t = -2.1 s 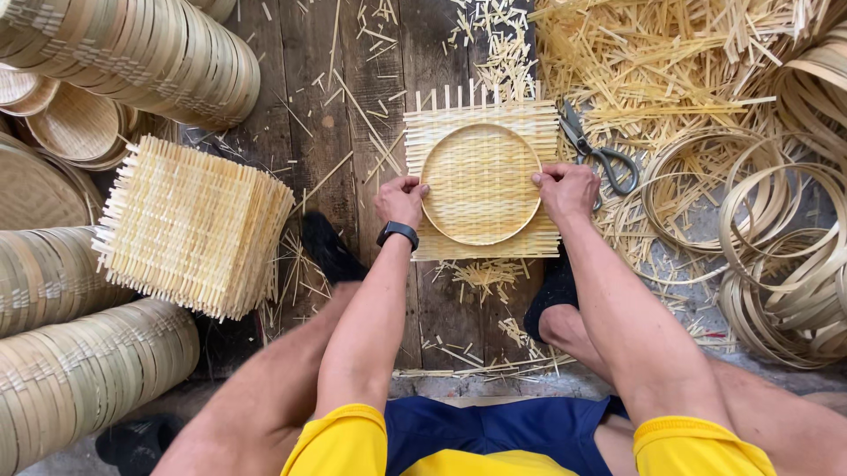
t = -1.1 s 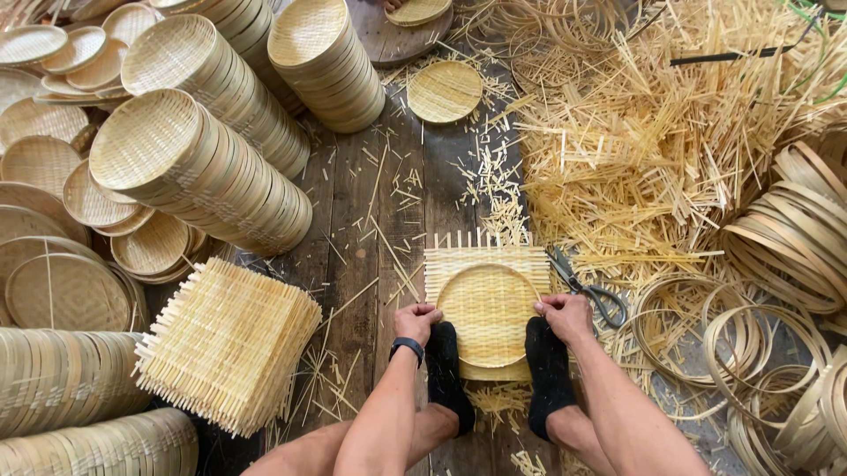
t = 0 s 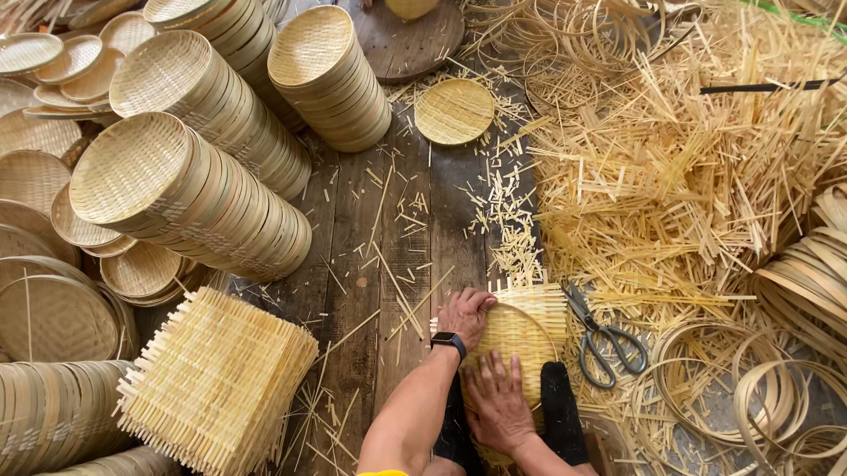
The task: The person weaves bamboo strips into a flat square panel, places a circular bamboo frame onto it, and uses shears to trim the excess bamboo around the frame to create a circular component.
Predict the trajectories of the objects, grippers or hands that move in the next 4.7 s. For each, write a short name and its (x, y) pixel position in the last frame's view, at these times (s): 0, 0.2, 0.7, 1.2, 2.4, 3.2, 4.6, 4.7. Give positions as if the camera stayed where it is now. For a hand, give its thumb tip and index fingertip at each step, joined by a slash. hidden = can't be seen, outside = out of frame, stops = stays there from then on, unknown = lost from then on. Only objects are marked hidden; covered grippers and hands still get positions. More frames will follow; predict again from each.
woven bamboo panel: (511, 349) (511, 348) (497, 365) (496, 369) (496, 374) (506, 365) stops
bamboo hoop frame: (508, 360) (508, 359) (497, 368) (496, 369) (496, 374) (505, 368) stops
metal shears: (597, 333) (597, 333) (597, 333) (597, 333) (597, 333) (597, 333) (576, 368) (574, 363)
left hand: (494, 301)/(489, 300) (494, 300)/(491, 301) (492, 304)/(492, 310) (494, 301)/(489, 306) (448, 332)/(449, 344) (479, 401)/(495, 388) (534, 356)/(483, 329) (534, 356)/(484, 329)
right hand: (469, 412)/(467, 363) (466, 410)/(467, 369) (508, 312)/(508, 314) (519, 313)/(525, 341) (459, 318)/(474, 313) (628, 388)/(631, 389) (580, 391)/(602, 368) (581, 383)/(605, 372)

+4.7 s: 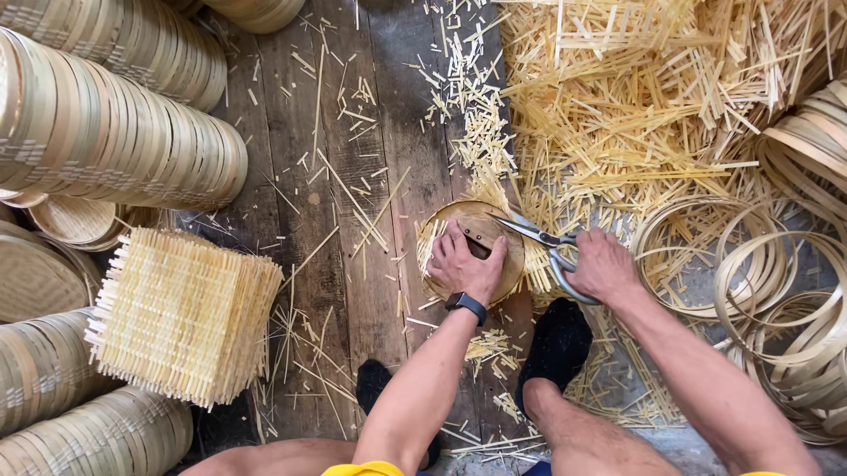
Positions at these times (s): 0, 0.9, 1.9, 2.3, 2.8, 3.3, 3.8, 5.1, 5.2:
woven bamboo panel: (472, 253) (474, 262) (472, 266) (470, 267) (464, 266) (463, 263) (461, 266) (470, 266) (472, 268)
bamboo hoop frame: (472, 253) (474, 262) (472, 266) (470, 267) (464, 266) (463, 263) (461, 266) (470, 266) (472, 268)
metal shears: (551, 243) (546, 238) (550, 239) (545, 240) (547, 244) (552, 239) (541, 240) (545, 235) (535, 229)
round wooden mold with base: (474, 249) (476, 257) (474, 266) (471, 269) (461, 265) (464, 262) (464, 266) (471, 267) (473, 269)
woven bamboo offcut strip: hidden hidden (555, 244) (555, 244) (555, 244) (555, 244) (555, 244) (555, 244) (577, 252)
left hand: (505, 242)/(449, 219) (502, 276)/(477, 222) (485, 290)/(465, 224) (482, 299)/(482, 233) (493, 257)/(432, 232) (494, 272)/(453, 239) (491, 292)/(466, 245) (481, 296)/(475, 232) (481, 299)/(481, 236)
right hand: (559, 262)/(587, 247) (570, 242)/(585, 241) (584, 242)/(592, 244) (569, 243)/(581, 241) (570, 248)/(582, 248) (568, 239)/(582, 242) (552, 247)/(571, 237) (568, 239)/(583, 239) (574, 233)/(577, 226)

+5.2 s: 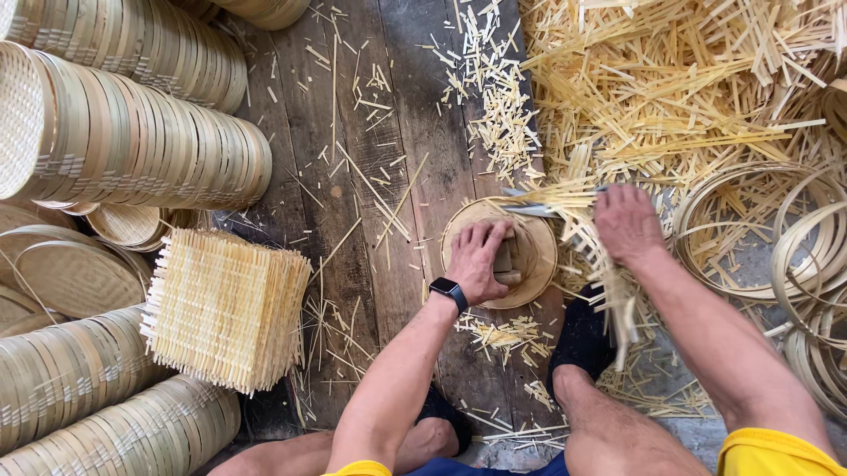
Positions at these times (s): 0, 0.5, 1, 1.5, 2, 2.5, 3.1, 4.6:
woven bamboo panel: (499, 253) (494, 254) (486, 240) (486, 243) (494, 251) (512, 256) (496, 262) (497, 241)
bamboo hoop frame: (499, 253) (494, 254) (486, 240) (486, 243) (494, 251) (512, 256) (496, 262) (497, 241)
metal shears: (569, 206) (568, 208) (699, 189) (681, 190) (615, 205) stops
round wooden mold with base: (502, 253) (496, 256) (487, 240) (484, 240) (488, 255) (500, 267) (492, 266) (516, 239)
left hand: (510, 284)/(507, 219) (492, 293)/(514, 234) (514, 261)/(460, 206) (512, 260)/(453, 208) (497, 203)/(482, 186) (529, 215)/(519, 205) (446, 248)/(438, 245) (477, 243)/(477, 219)
right hand: (613, 209)/(617, 200) (612, 220)/(610, 207) (691, 196)/(737, 217) (648, 209)/(669, 206) (578, 248)/(587, 241) (548, 257)/(553, 260) (544, 272)/(556, 274) (506, 288)/(540, 208)

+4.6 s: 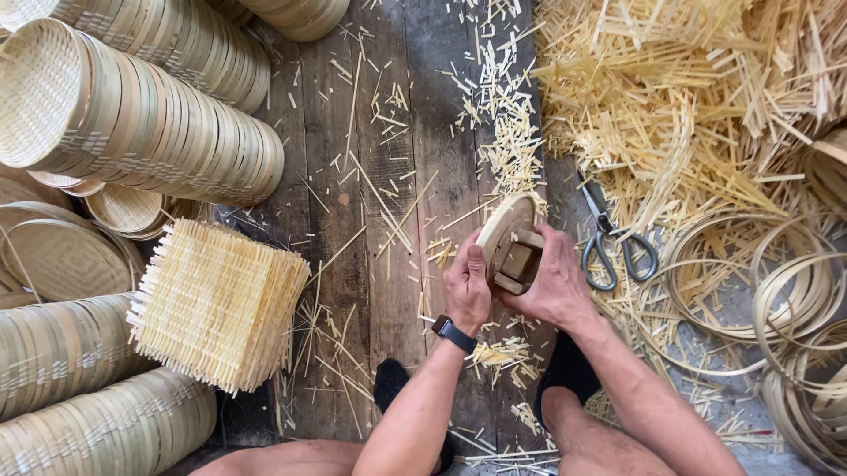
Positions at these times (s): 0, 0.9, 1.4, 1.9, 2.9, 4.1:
woven bamboo panel: (500, 241) (458, 252) (446, 212) outside stops
bamboo hoop frame: (500, 241) (458, 252) (446, 212) outside stops
round wooden mold with base: (513, 249) (536, 259) (585, 258) (516, 265) (480, 269) hidden
woven bamboo panel: (206, 304) (206, 304) (206, 304) (206, 304) (201, 308) (488, 254)
left hand: (476, 248)/(477, 228) (406, 238)/(408, 237) (420, 250)/(418, 245) (474, 255)/(485, 255) (233, 310)/(225, 299) (437, 266)/(426, 260)
right hand: (500, 296)/(538, 222) (537, 297)/(573, 241) (589, 290)/(632, 247) (569, 262)/(543, 238) (534, 290)/(524, 290) (542, 264)/(546, 259)

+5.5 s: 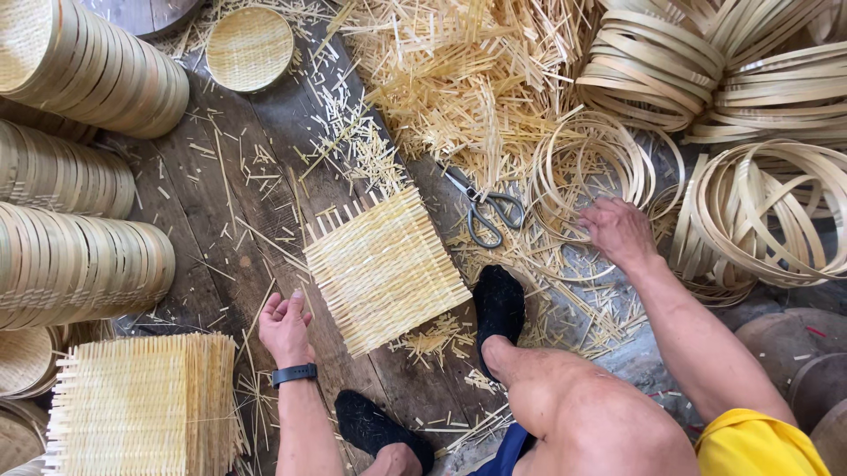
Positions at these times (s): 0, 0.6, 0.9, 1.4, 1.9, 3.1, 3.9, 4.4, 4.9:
bamboo hoop frame: hidden hidden hidden (598, 201) (492, 264) (421, 393) (350, 305) (333, 294) (374, 273)
left hand: (298, 295)/(279, 296) (308, 298)/(292, 296) (307, 299)/(294, 297) (310, 297)/(298, 294) (361, 266)/(366, 253) (273, 290)/(313, 345) (246, 283)/(270, 297) (232, 296)/(251, 315) (326, 294)/(320, 289)
right hand: (582, 221)/(582, 217) (576, 236)/(570, 237) (573, 238)/(573, 235) (578, 231)/(585, 231) (563, 280)/(548, 280) (324, 339)/(328, 329) (379, 222)/(378, 247) (383, 219)/(393, 248) (415, 246)/(415, 236)

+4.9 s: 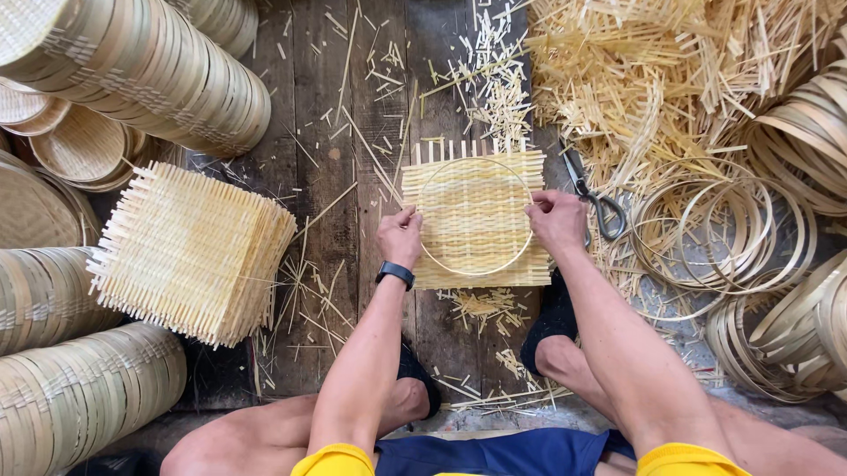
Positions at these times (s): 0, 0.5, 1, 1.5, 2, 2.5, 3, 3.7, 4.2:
woven bamboo panel: (475, 218) (475, 218) (475, 218) (475, 218) (475, 218) (506, 220) (493, 225) (489, 227) (484, 234)
bamboo hoop frame: (475, 217) (479, 217) (481, 224) (484, 223) (480, 226) (501, 234) (492, 228) (488, 228) (483, 235)
left hand: (418, 216)/(413, 208) (424, 223)/(418, 214) (426, 227)/(416, 220) (429, 225)/(423, 220) (430, 222)/(422, 218) (480, 170)/(479, 168) (483, 164)/(480, 167) (482, 162)/(480, 172) (458, 172)/(453, 198)
right hand: (530, 209)/(534, 199) (534, 208)/(539, 200) (534, 210)/(539, 205) (535, 212)/(541, 203) (527, 212)/(535, 198) (462, 280)/(464, 234) (500, 164)/(501, 158) (511, 164)/(505, 176) (511, 164)/(514, 193)

